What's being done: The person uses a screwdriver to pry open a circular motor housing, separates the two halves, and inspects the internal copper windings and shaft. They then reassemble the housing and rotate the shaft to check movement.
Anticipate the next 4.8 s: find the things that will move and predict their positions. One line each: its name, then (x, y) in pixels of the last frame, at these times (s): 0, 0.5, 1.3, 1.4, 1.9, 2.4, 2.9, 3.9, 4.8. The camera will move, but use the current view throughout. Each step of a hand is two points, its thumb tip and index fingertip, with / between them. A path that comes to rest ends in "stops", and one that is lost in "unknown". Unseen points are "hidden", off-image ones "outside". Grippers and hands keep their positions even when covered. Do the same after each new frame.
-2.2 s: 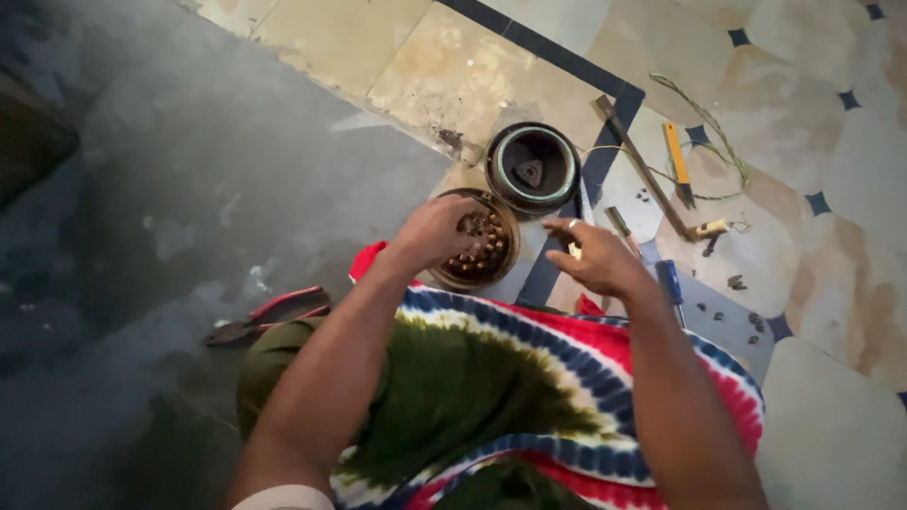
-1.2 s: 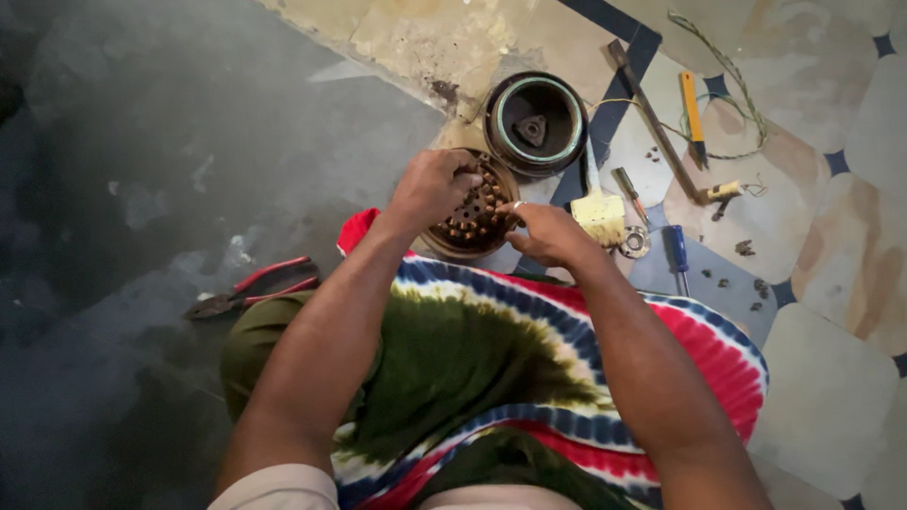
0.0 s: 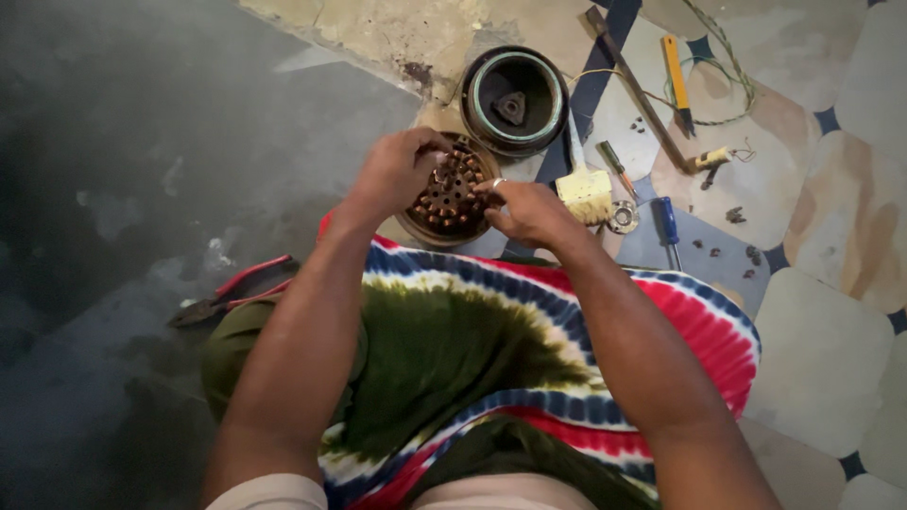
left hand: (441, 156)/(443, 145) (407, 156)/(403, 130) (377, 200)/(363, 175) (382, 198)/(371, 180) (393, 214)/(374, 174) (401, 225)/(381, 193) (395, 201)/(389, 201) (401, 203)/(389, 183) (415, 209)/(400, 191)
right hand: (487, 219)/(481, 191) (535, 177)/(545, 138) (504, 202)/(514, 178) (502, 205)/(512, 180) (507, 223)/(520, 199) (500, 221)/(504, 186) (498, 220)/(506, 189) (501, 206)/(499, 178) (500, 203)/(514, 159)

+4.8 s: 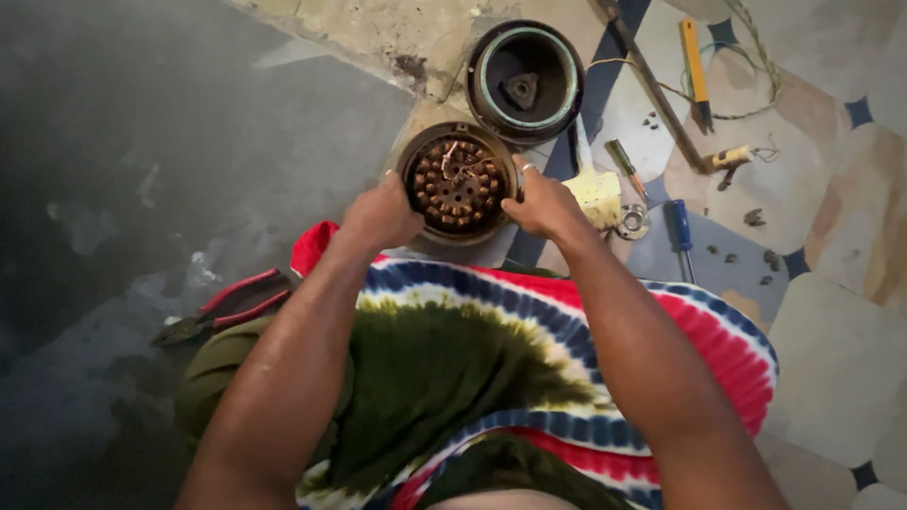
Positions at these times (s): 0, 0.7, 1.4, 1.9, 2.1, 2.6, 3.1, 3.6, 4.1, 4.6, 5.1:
round motor cover with green inner ring: (524, 82) (524, 82) (524, 82) (524, 82) (524, 82) (530, 92) (529, 36) (447, 250) (500, 274) (508, 270) (413, 197)
left hand: (413, 212)/(397, 189) (414, 215)/(401, 191) (401, 185)/(379, 146) (405, 179)/(386, 143) (402, 178)/(384, 142) (395, 165)/(380, 134) (357, 102)/(374, 78) (408, 222)/(444, 202) (463, 242)/(501, 232) (472, 245)/(508, 234) (342, 187)/(402, 150)
right hand: (506, 204)/(523, 153) (512, 205)/(526, 170) (840, 120)/(851, 91) (798, 109)/(803, 92) (733, 109)/(732, 92) (549, 120)/(540, 134) (582, 59)/(568, 63) (505, 249)/(505, 237) (637, 97)/(656, 92) (591, 114)/(613, 92) (437, 270)/(450, 213)

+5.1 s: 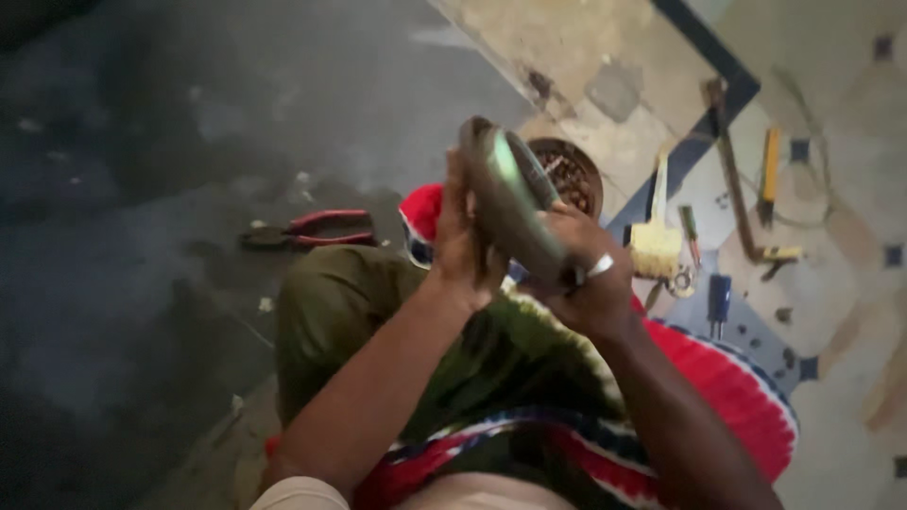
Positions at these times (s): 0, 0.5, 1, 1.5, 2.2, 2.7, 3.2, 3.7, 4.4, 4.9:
round motor cover with green inner ring: (519, 203) (528, 188) (503, 176) (512, 186) (440, 258) (447, 255) (497, 252) (513, 275) (502, 282) (497, 285)
tester screwdriver with orange shaft: (690, 235) (690, 235) (690, 235) (690, 235) (690, 235) (690, 235) (693, 189) (564, 285) (577, 272) (568, 301)
left hand: (455, 171)/(520, 158) (410, 179)/(476, 155) (393, 178)/(444, 149) (399, 181)/(466, 154) (418, 199)/(501, 174) (461, 209)/(539, 199) (487, 229)/(546, 227) (494, 273)/(536, 271) (485, 278)/(526, 276) (482, 281)/(521, 279)
right hand: (522, 274)/(553, 226) (661, 197)/(609, 150) (629, 168)/(579, 136) (637, 195)/(593, 145) (476, 342)/(524, 254) (647, 235)/(660, 224) (709, 203)/(706, 198) (560, 304)/(567, 275) (572, 292)/(573, 260) (568, 324)/(569, 299)

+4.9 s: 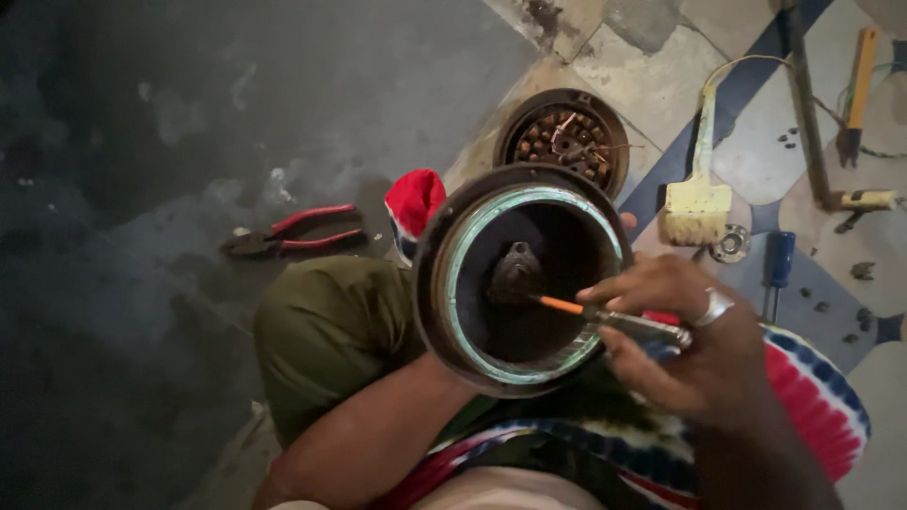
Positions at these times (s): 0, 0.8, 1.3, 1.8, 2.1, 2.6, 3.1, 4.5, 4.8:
tester screwdriver with orange shaft: (609, 317) (587, 321) (589, 311) (593, 321) (596, 326) (589, 325) (602, 332) (614, 331) (603, 326)
right hand: (610, 340)/(612, 312) (587, 350)/(596, 323) (589, 335)/(598, 310) (592, 347)/(602, 315) (592, 349)/(607, 324) (590, 347)/(603, 321) (594, 349)/(611, 318) (600, 351)/(621, 325) (590, 345)/(600, 313)

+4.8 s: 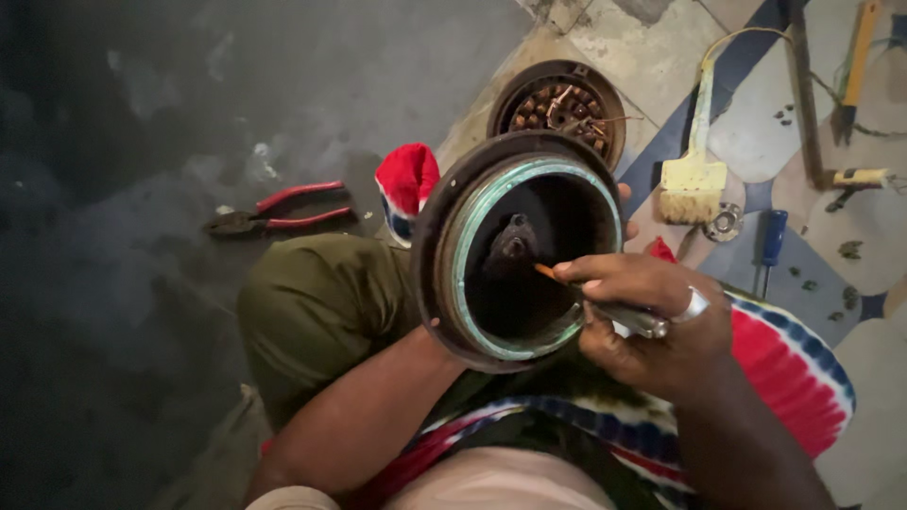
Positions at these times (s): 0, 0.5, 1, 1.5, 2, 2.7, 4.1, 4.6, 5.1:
round motor cover with green inner ring: hidden hidden hidden hidden hidden hidden (577, 220) (629, 179) (623, 175)
tester screwdriver with orange shaft: (598, 299) (649, 286) (599, 284) (576, 316) (579, 289) (661, 267) hidden hidden hidden
right hand: (585, 319)/(595, 286) (630, 299)/(665, 263) (590, 299)/(595, 274) (581, 329)/(552, 269) (553, 332)/(526, 313) (627, 279)/(576, 258) (664, 277)/(597, 201) (783, 156)/(691, 121) (772, 197)/(691, 138)

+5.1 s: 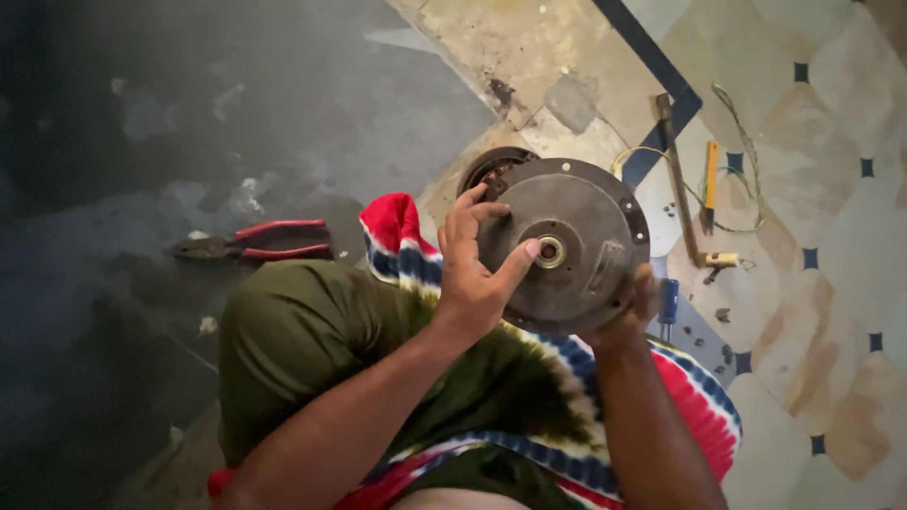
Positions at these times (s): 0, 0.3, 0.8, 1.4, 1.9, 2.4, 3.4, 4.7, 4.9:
round motor cover with green inner ring: (563, 245) (562, 246) (558, 246) (556, 244) (599, 268) (668, 349) (546, 254) (676, 245) (657, 242)
left hand: (535, 252)/(502, 205) (532, 255)/(496, 199) (522, 254)/(485, 190) (518, 257)/(488, 191) (491, 239)/(505, 207) (481, 327)/(506, 301) (509, 256)/(492, 190) (530, 226)/(546, 198) (544, 223)/(546, 207)
right hand: (654, 268)/(597, 228) (650, 274)/(595, 233) (639, 282)/(590, 237) (641, 269)/(587, 232) (707, 273)/(645, 236) (731, 287)/(675, 253) (639, 255)/(621, 240) (680, 252)/(657, 238) (660, 242)/(638, 238)

